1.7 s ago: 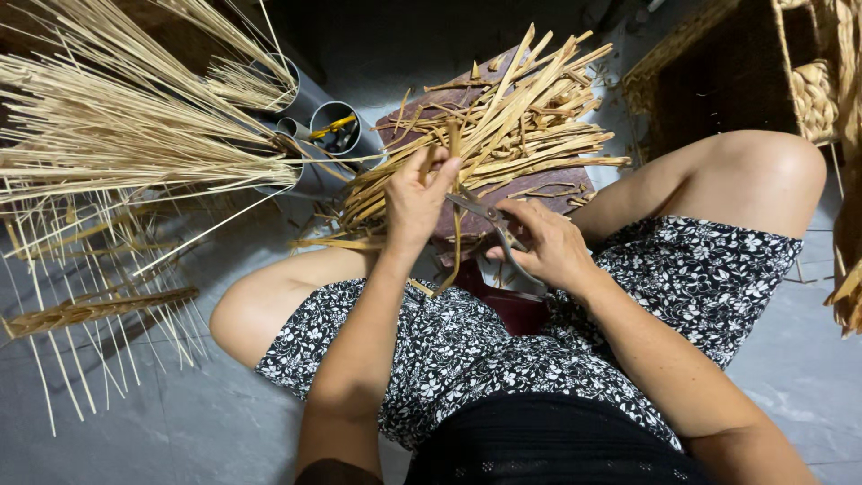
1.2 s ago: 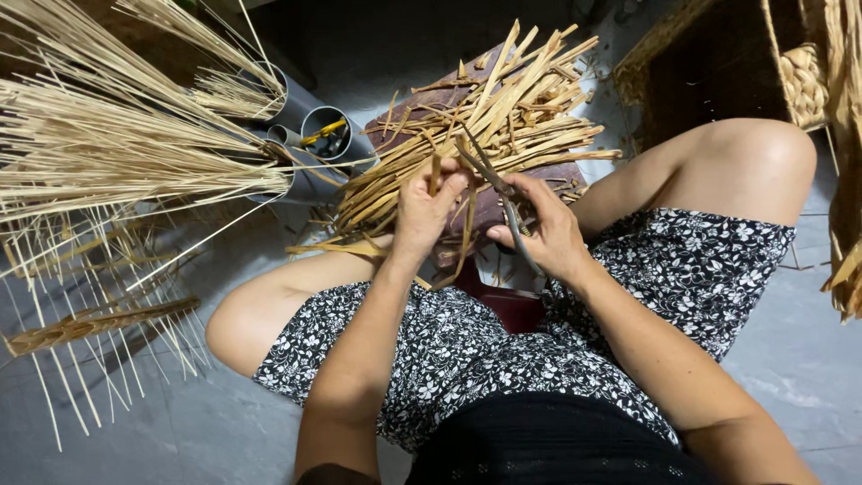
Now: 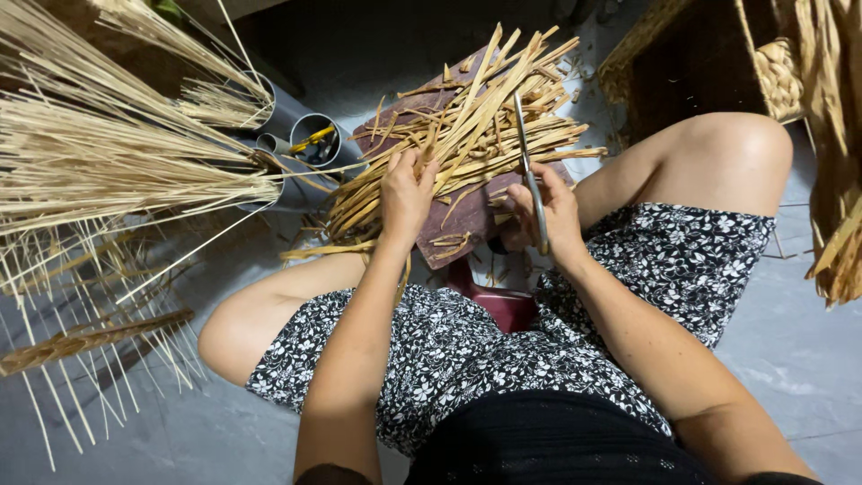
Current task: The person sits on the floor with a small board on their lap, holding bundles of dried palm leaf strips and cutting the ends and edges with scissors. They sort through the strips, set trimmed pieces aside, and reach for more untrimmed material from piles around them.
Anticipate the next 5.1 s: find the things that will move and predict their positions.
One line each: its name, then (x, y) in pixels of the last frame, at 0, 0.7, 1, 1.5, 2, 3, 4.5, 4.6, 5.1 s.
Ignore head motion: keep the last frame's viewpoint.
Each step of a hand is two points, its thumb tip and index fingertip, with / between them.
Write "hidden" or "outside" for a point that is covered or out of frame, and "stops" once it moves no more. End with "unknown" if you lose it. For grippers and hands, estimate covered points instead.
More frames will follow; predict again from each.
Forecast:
large metal scissors: (528, 172) (536, 166) (532, 164) (485, 202) (487, 203) (491, 194) (530, 163) (528, 164) (508, 186)
bundle of dried palm leaf strips: (408, 216) (425, 195) (427, 215) (425, 197) (397, 202) (450, 206) (406, 180) (406, 181) (420, 198)
left hand: (436, 161)/(425, 154) (449, 189)/(442, 187) (448, 213)/(441, 212) (440, 165)/(423, 157) (409, 151)/(406, 140) (467, 174)/(469, 181) (429, 169)/(420, 159) (429, 175)/(422, 167) (451, 180)/(442, 159)
right hand: (512, 186)/(518, 170) (520, 175)/(525, 159) (519, 179)/(522, 160) (477, 232)/(491, 186) (477, 238)/(492, 188) (475, 232)/(499, 182) (514, 178)/(521, 158) (512, 187)/(524, 157) (489, 211)/(508, 170)

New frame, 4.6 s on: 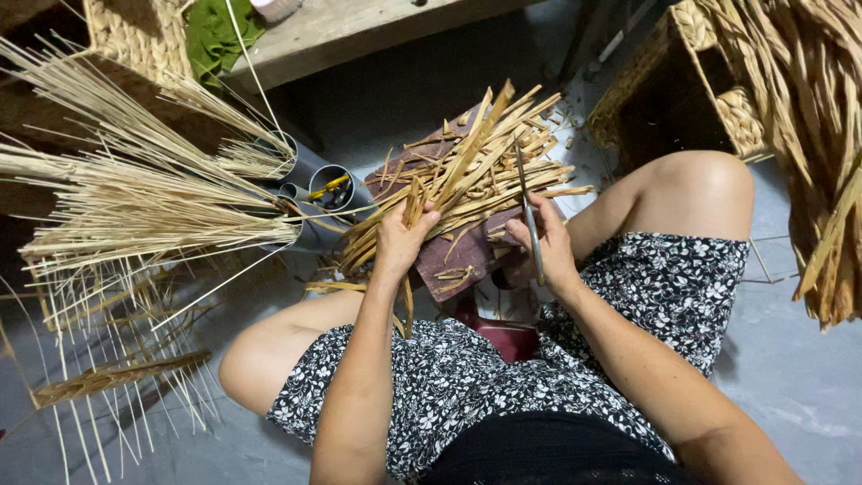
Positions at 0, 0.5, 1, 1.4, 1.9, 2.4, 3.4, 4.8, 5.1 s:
large metal scissors: (525, 203) (506, 224) (499, 224) (501, 221) (505, 217) (560, 186) (515, 219) (506, 223) (546, 201)
bundle of dried palm leaf strips: (414, 222) (424, 236) (441, 236) (453, 237) (461, 233) (452, 197) (436, 240) (466, 233) (437, 223)
left hand: (435, 216)/(428, 209) (453, 219)/(444, 200) (461, 215)/(459, 208) (476, 218)/(479, 214) (482, 215)/(484, 214) (473, 181)/(466, 178) (465, 232)/(461, 223) (486, 217)/(486, 221) (445, 182)/(452, 195)
right hand: (512, 225)/(521, 198) (490, 246)/(506, 209) (480, 260)/(498, 211) (483, 257)/(503, 208) (491, 249)/(502, 215) (538, 203)/(539, 189) (500, 244)/(511, 214) (489, 252)/(504, 215) (524, 213)/(529, 202)

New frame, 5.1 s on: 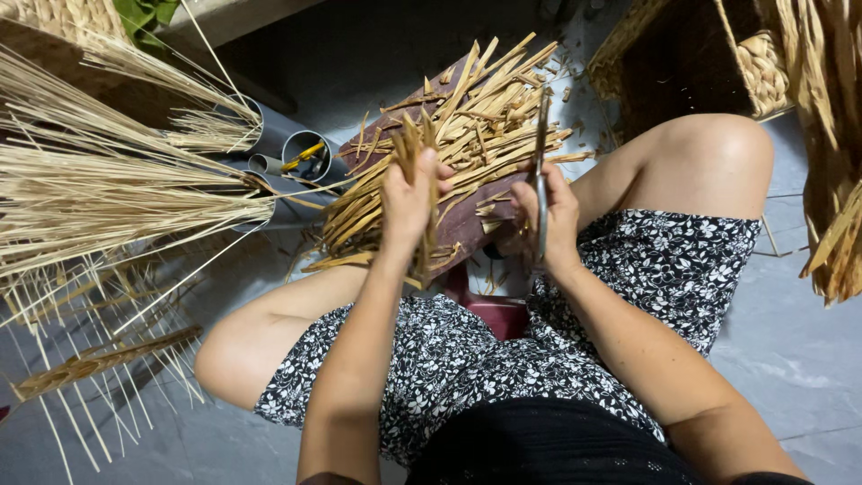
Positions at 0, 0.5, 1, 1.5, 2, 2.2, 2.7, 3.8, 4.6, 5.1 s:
large metal scissors: (540, 168) (535, 160) (511, 174) (519, 165) (518, 172) (497, 179) (513, 175) (515, 183) (493, 195) (494, 195)
bundle of dried palm leaf strips: (422, 195) (412, 170) (416, 195) (434, 221) (426, 207) (451, 215) (460, 220) (416, 207) (436, 212) (446, 213)
left hand: (428, 150)/(437, 164) (432, 142)/(416, 135) (443, 185)/(434, 178) (461, 226)/(456, 208) (454, 204)/(458, 195) (474, 214)/(475, 210) (484, 235)/(476, 229) (446, 183)/(444, 193) (458, 191)/(461, 179) (467, 191)/(469, 184)
right hand: (516, 183)/(521, 169) (515, 178)/(516, 168) (493, 189)/(497, 172) (496, 192)/(504, 167) (492, 193)/(498, 171) (478, 205)/(483, 182) (491, 197)/(502, 166) (491, 203)/(501, 176) (478, 228)/(488, 185) (478, 226)/(490, 189)

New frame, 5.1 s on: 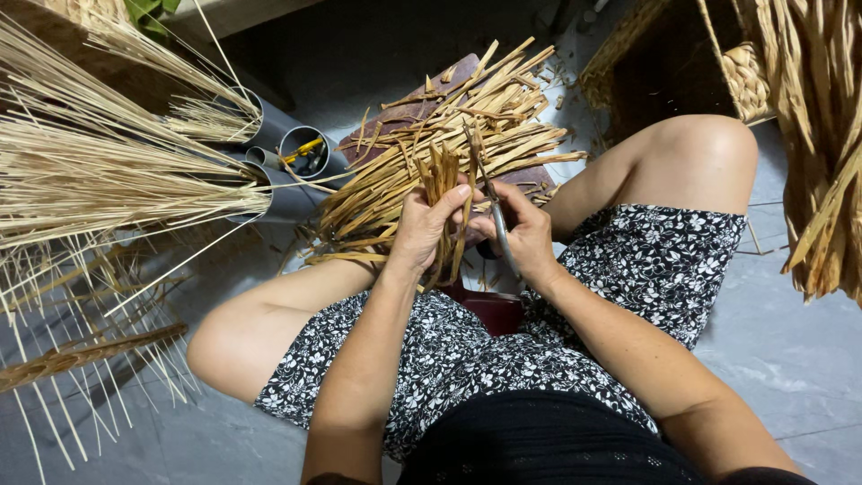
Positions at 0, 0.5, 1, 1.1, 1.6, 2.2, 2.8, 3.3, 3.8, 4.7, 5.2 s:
large metal scissors: (490, 193) (566, 153) (590, 148) (587, 149) (579, 144) (536, 172) (496, 179) (501, 183) (521, 189) (638, 137) (588, 139)
bundle of dried palm leaf strips: (443, 209) (419, 196) (446, 190) (448, 193) (440, 230) (449, 212) (448, 199) (455, 197) (459, 198) (468, 188) (450, 208)
left hand: (464, 188)/(466, 182) (433, 159)/(437, 157) (476, 190)/(466, 173) (472, 192)/(462, 175) (472, 223)/(469, 223) (472, 189)/(472, 184) (471, 185)/(473, 192) (479, 181)/(481, 191) (480, 183)/(479, 192) (493, 187)/(485, 169) (479, 201)/(473, 190)
right hand: (474, 223)/(486, 187) (543, 170)/(547, 157) (572, 159)/(568, 149) (569, 158)/(564, 151) (530, 175)/(554, 141) (501, 193)/(522, 155) (476, 220)/(503, 170) (482, 212)/(498, 176) (493, 199)/(507, 171) (618, 141)/(611, 135) (538, 172)/(562, 132)

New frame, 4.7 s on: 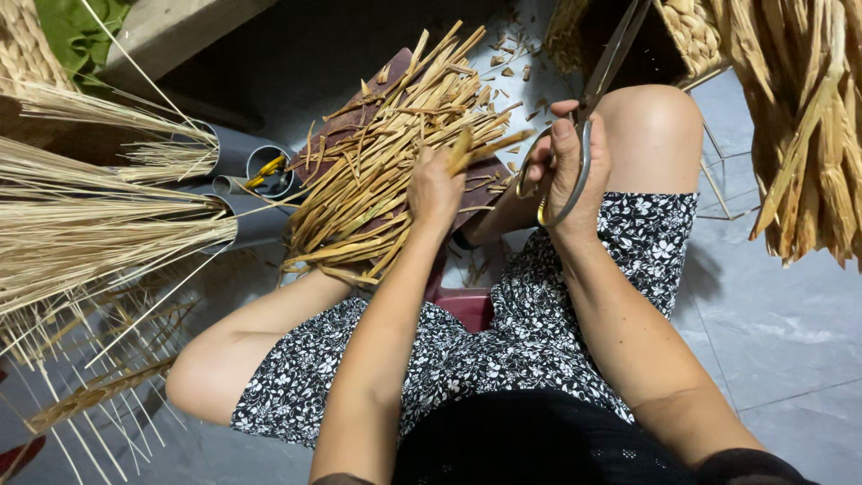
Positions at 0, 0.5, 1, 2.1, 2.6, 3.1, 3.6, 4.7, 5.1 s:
large metal scissors: (586, 110) (531, 122) (520, 126) (458, 179) (462, 171) (466, 138) (522, 169) (577, 140) (564, 190)
bundle of dried palm leaf strips: (438, 182) (415, 207) (429, 203) (415, 187) (412, 185) (452, 197) (452, 220) (462, 255) (429, 274)
left hand: (464, 177)/(451, 160) (441, 198)/(436, 186) (455, 188)/(451, 181) (432, 171)/(432, 172) (428, 172)/(426, 169) (499, 190)/(440, 151) (442, 265)/(480, 234) (276, 266)/(300, 240) (244, 280)/(259, 241)
right hand: (563, 119)/(560, 112) (485, 164)/(505, 117) (482, 160)/(497, 126) (444, 202)/(443, 187) (446, 204)/(448, 169) (452, 200)/(448, 163) (477, 207)/(485, 143) (563, 192)/(555, 139) (534, 206)/(519, 171)

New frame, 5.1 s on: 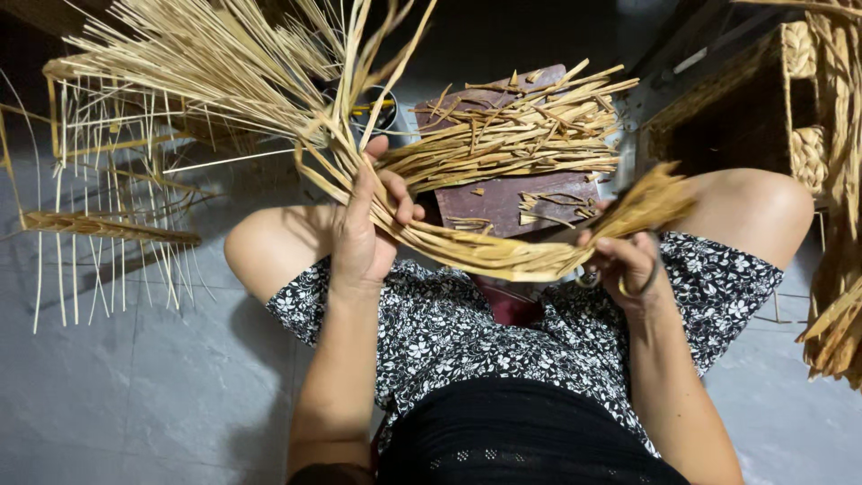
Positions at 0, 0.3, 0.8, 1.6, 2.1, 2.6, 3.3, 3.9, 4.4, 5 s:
large metal scissors: (633, 242) (585, 224) (586, 226) (612, 232) (518, 243) (573, 239) (579, 234) (581, 233) (582, 236) (599, 233)
bundle of dried palm leaf strips: (492, 256) (452, 249) (440, 246) (519, 209) stops
small bunch of long palm leaf strips: hidden hidden hidden (436, 141) (469, 156) (461, 170) (454, 186) (455, 199) (450, 202) (450, 209)
left hand: (361, 170)/(384, 147) (325, 157)/(342, 127) (357, 144)/(369, 113) (440, 174)/(439, 203) (471, 202)/(465, 206) (459, 205)/(463, 205) (453, 216)/(451, 213) (452, 230)/(459, 221) (450, 232)/(456, 222) (457, 237)/(465, 218)
right hand: (603, 243)/(599, 210) (568, 257)/(563, 244) (560, 247)/(562, 225) (585, 247)/(614, 195) (504, 288)/(520, 222) (543, 276)/(565, 221) (561, 280)/(575, 228) (561, 283)/(580, 220) (563, 273)/(572, 229) (574, 270)/(584, 225)

